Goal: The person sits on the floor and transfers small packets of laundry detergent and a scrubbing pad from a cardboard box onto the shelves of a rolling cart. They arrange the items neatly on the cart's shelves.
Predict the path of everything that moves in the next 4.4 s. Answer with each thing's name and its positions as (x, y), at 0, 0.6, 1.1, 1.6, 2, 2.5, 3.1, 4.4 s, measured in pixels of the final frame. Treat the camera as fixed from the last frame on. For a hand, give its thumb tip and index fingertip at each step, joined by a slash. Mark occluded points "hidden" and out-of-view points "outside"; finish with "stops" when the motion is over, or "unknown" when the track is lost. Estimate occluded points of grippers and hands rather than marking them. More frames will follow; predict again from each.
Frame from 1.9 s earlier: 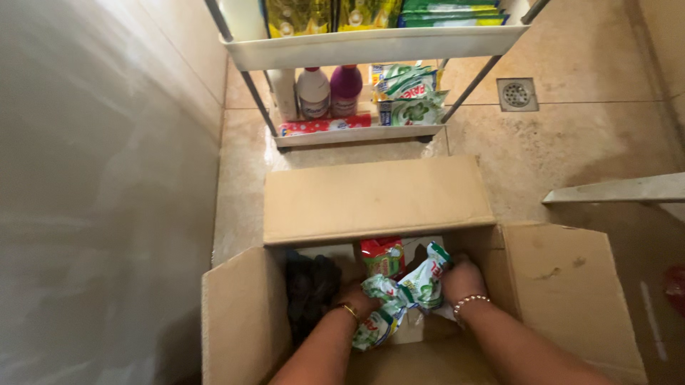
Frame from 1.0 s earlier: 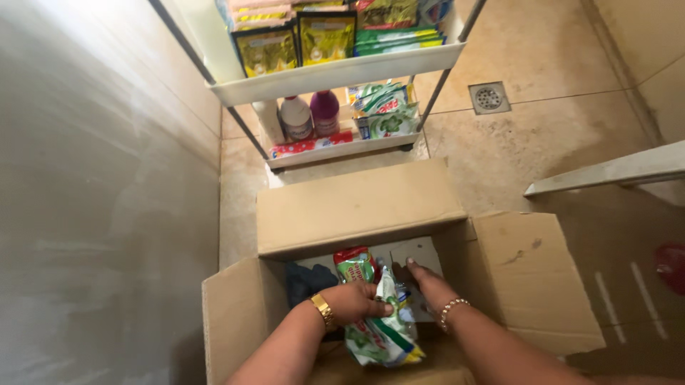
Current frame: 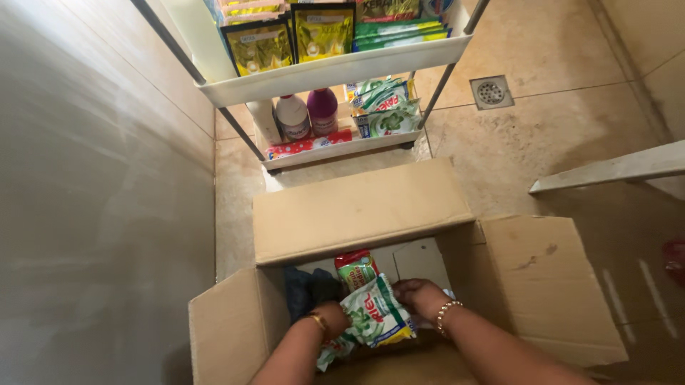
strip of green and white Ariel detergent sachets: (371, 317) (372, 319) (387, 319) (379, 307) (371, 318) (363, 312) (372, 321) (377, 314)
left hand: (352, 323)/(342, 322) (364, 300)/(361, 279) (388, 294)/(392, 304) (390, 306)/(391, 312) (372, 266)/(377, 253) (338, 320)/(333, 313) (356, 318)/(356, 305) (364, 334)/(365, 308)
right hand: (395, 294)/(388, 292) (396, 291)/(393, 288) (392, 312)/(394, 317) (405, 306)/(400, 292) (399, 311)/(404, 293) (381, 307)/(393, 283) (397, 297)/(391, 290) (400, 264)/(388, 279)

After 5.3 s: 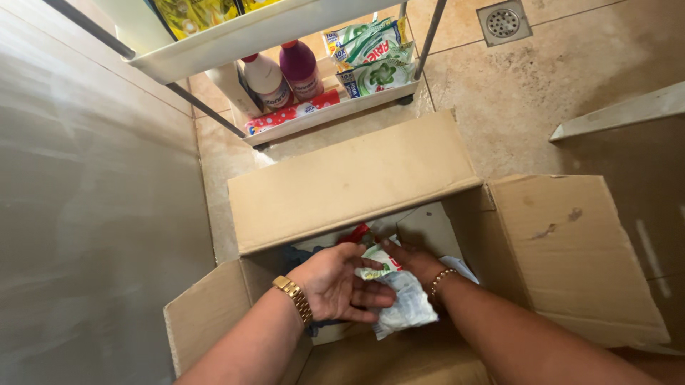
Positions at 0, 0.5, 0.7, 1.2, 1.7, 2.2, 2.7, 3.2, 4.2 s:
strip of green and white Ariel detergent sachets: (398, 292) (398, 287) (396, 285) (391, 288) (386, 283) (370, 271) (366, 267) (357, 263) (372, 285)
left hand: (363, 248)/(385, 272) (370, 258)/(373, 271) (373, 259)/(384, 278) (386, 264)/(367, 255) (375, 266)/(378, 266) (364, 259)/(364, 256) (347, 260)/(347, 261) (337, 257)/(343, 258) (336, 259)/(351, 280)
right hand: (383, 242)/(378, 244) (386, 242)/(378, 257) (385, 241)/(377, 261) (398, 227)/(368, 260) (380, 245)/(368, 265) (382, 271)/(371, 266) (389, 263)/(381, 244) (387, 263)/(388, 271) (401, 291)/(386, 278)

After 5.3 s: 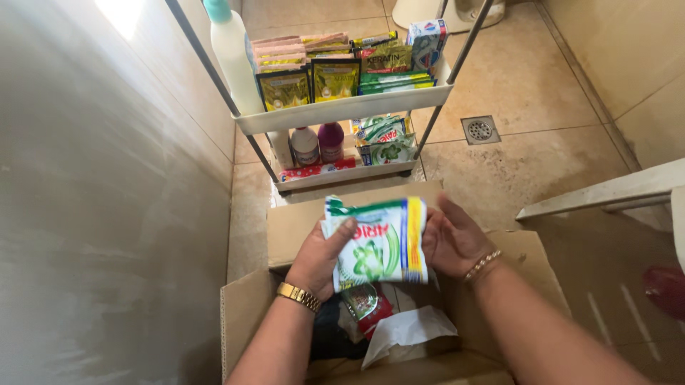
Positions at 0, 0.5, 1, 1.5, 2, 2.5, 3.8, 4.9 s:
strip of green and white Ariel detergent sachets: (376, 243) (367, 230) (376, 215) (376, 209) (376, 192) (381, 191) (369, 148) (390, 137)
left hand: (352, 222)/(355, 219) (338, 211)/(346, 211) (372, 257)/(342, 195) (366, 223)/(353, 198) (366, 206)/(357, 184) (380, 198)/(348, 148) (366, 143)/(360, 141) (390, 110)/(387, 111)
right hand: (437, 189)/(399, 204) (396, 240)/(382, 222) (407, 234)/(388, 211) (411, 218)/(389, 190) (416, 184)/(392, 169) (415, 176)/(388, 165) (400, 156)/(400, 149) (391, 158)/(386, 154)

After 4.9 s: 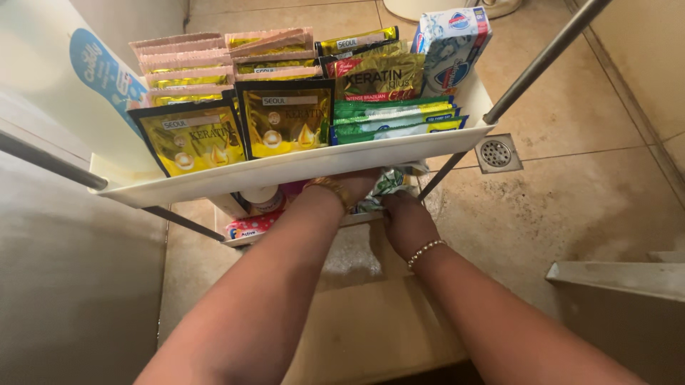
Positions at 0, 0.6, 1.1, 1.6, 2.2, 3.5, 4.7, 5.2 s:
right hand: (388, 213)/(382, 207) (394, 207)/(394, 203) (393, 206)/(392, 200) (391, 204)/(391, 196) (387, 203)/(387, 193) (388, 204)/(394, 199) (391, 200)/(392, 187) (395, 196)/(402, 171)

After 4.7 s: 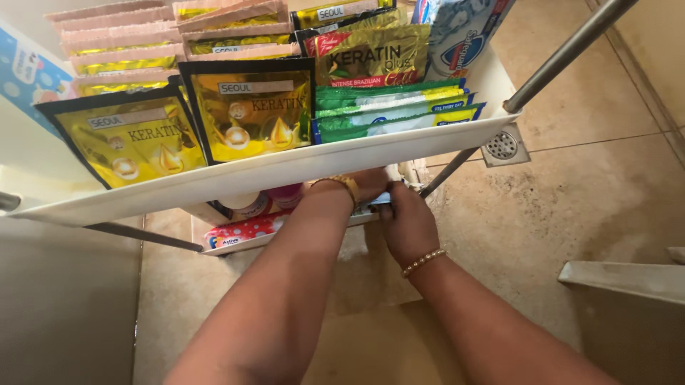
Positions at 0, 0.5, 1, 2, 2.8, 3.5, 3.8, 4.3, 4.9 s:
strip of green and white Ariel detergent sachets: (390, 184) (391, 179) (383, 180) (376, 185) (382, 251) stops
left hand: (382, 156)/(377, 149) (380, 148)/(376, 138) (355, 169)/(354, 163) (352, 194)/(350, 163) outside/(426, 384) unknown
right hand: (385, 204)/(387, 190) (390, 201)/(398, 171) (372, 207)/(377, 181) (374, 199)/(380, 165) outside outside unknown

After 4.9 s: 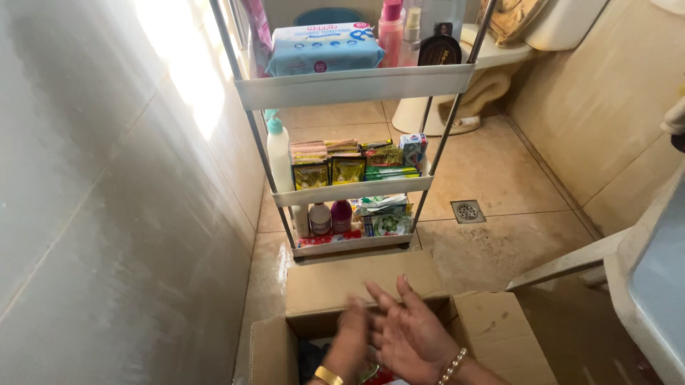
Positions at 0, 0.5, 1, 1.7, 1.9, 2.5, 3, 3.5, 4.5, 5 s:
dark gray cloth: (312, 356) (312, 356) (312, 356) (312, 356) (312, 356) outside (339, 371) (393, 346) (378, 308) (384, 328)
left hand: (363, 296)/(372, 294) (416, 325)/(397, 279) (387, 286)/(381, 283) (343, 275)/(376, 281) (362, 279)/(405, 281) (348, 358)/(348, 350) (322, 333)/(320, 334) (395, 321)/(389, 308) (356, 266)/(345, 247) (373, 294)/(348, 272)
right hand: (405, 280)/(362, 292) (420, 269)/(377, 277) (420, 278)/(377, 280) (407, 276)/(384, 257) (391, 282)/(383, 270) (422, 280)/(404, 293) (410, 286)/(390, 300) (407, 282)/(348, 304) (393, 275)/(360, 284) (393, 279)/(367, 298)

